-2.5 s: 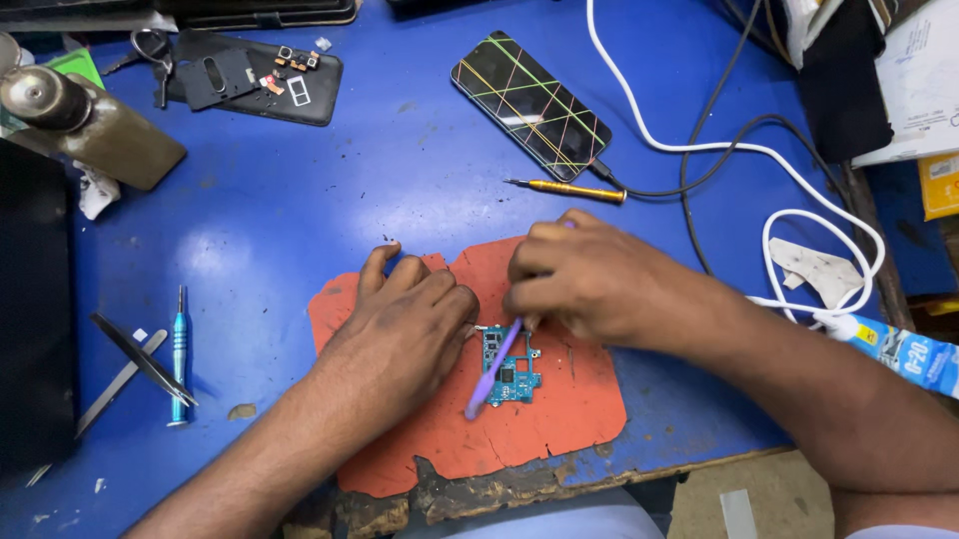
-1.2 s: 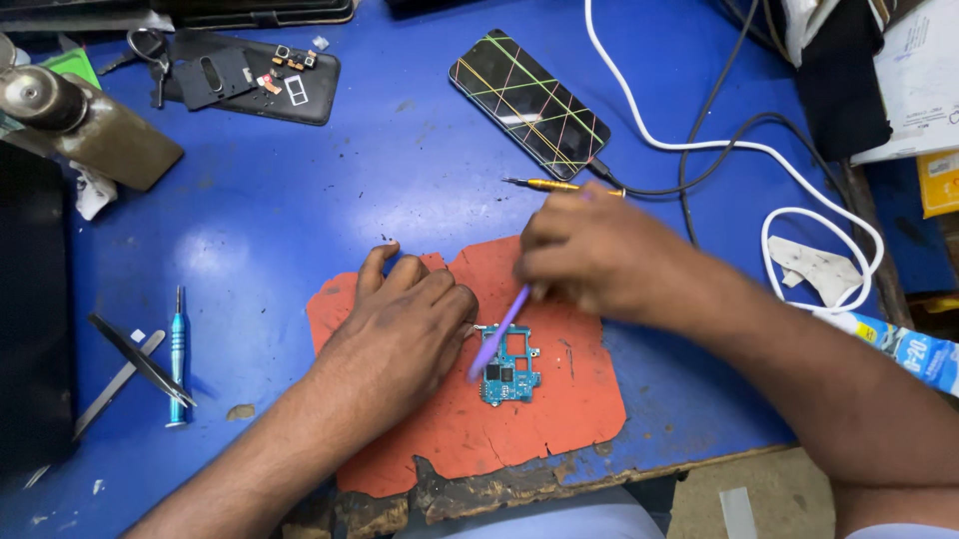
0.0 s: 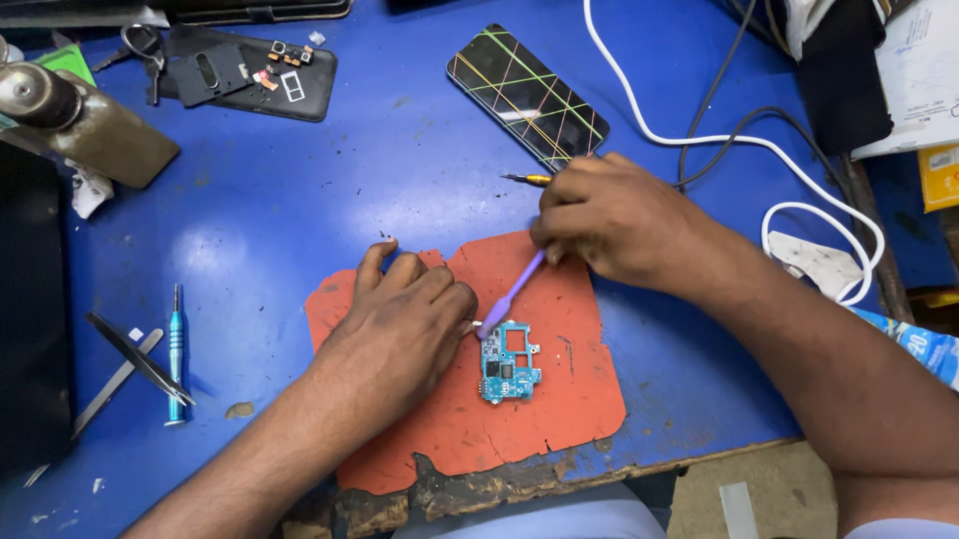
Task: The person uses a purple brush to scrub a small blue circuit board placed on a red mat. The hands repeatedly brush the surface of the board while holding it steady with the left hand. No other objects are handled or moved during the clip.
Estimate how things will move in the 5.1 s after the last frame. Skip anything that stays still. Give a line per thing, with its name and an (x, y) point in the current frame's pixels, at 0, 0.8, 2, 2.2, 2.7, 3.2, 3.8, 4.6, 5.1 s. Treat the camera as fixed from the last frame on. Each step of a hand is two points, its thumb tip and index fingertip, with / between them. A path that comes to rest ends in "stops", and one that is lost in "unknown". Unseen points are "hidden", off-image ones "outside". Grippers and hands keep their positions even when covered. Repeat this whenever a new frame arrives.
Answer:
purple toothbrush: (536, 260) (518, 302) (537, 270) (524, 312) (533, 310) (553, 291) (539, 279) (510, 321) (533, 267)
right hand: (553, 272)/(535, 267) (551, 277)/(531, 271) (557, 271)/(537, 269) (563, 296)/(534, 290) (568, 291)/(542, 287) (581, 298)/(553, 295) (558, 289)/(537, 286) (555, 287)/(528, 285) (559, 268)/(531, 270)

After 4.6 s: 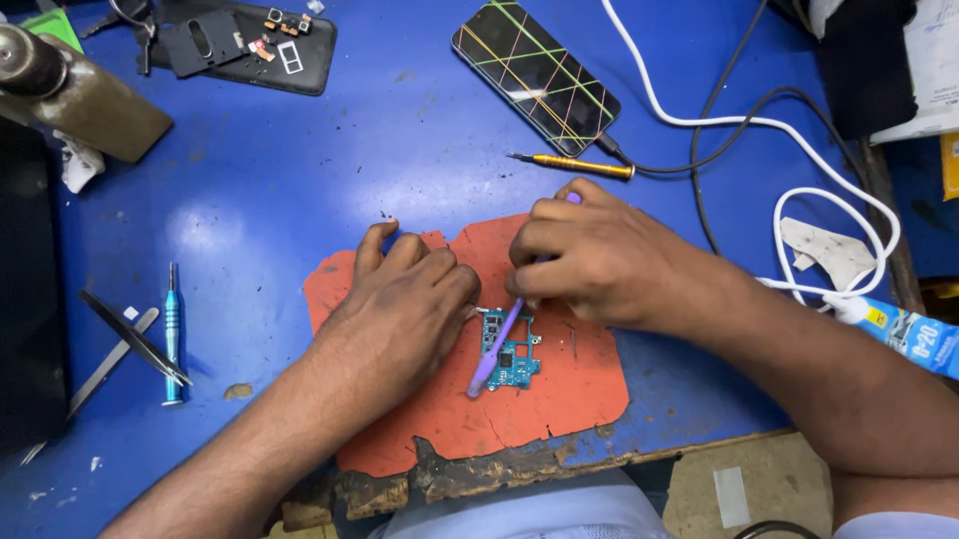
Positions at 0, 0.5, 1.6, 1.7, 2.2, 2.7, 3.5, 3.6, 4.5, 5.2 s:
purple toothbrush: (517, 307) (541, 252) (525, 294) (532, 277) (537, 276) (545, 279) (540, 306) (546, 267) (536, 267) (519, 300)
left hand: (462, 311)/(462, 295) (467, 313)/(462, 295) (463, 312)/(464, 298) (463, 311)/(464, 298) (466, 312)/(463, 296) (467, 309)/(463, 293) (468, 311)/(464, 294) (467, 312)/(462, 296) (441, 321)/(452, 320) (444, 308)/(453, 307)
right hand: (564, 272)/(536, 270) (568, 254)/(539, 255) (563, 263)/(535, 263) (566, 269)/(539, 267) (564, 266)/(543, 264) (576, 283)/(547, 275) (575, 286)/(548, 288) (566, 275)/(542, 276) (560, 257)/(542, 259) (559, 271)/(534, 271)

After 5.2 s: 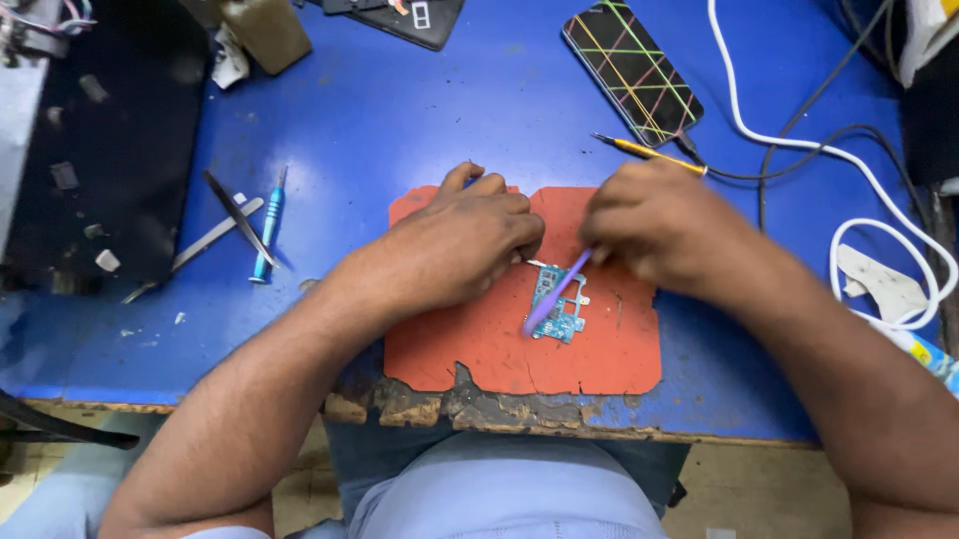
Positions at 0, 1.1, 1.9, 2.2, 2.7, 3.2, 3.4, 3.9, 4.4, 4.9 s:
purple toothbrush: (581, 260) (602, 234) (572, 273) (585, 264) (621, 232) (611, 225) (581, 261) (612, 209) (586, 240) (606, 215)
left hand: (511, 255)/(519, 256) (517, 258)/(523, 257) (501, 250)/(504, 254) (500, 245)/(510, 245) (524, 240)/(527, 235) (523, 241)/(529, 238) (520, 244)/(526, 240) (521, 250)/(529, 241) stops
right hand: (624, 241)/(602, 233) (633, 232)/(606, 225) (618, 242)/(592, 238) (639, 241)/(615, 236) (639, 233)/(629, 227) (630, 225)/(632, 223) (624, 236)/(621, 235) (622, 217)/(622, 214) stops

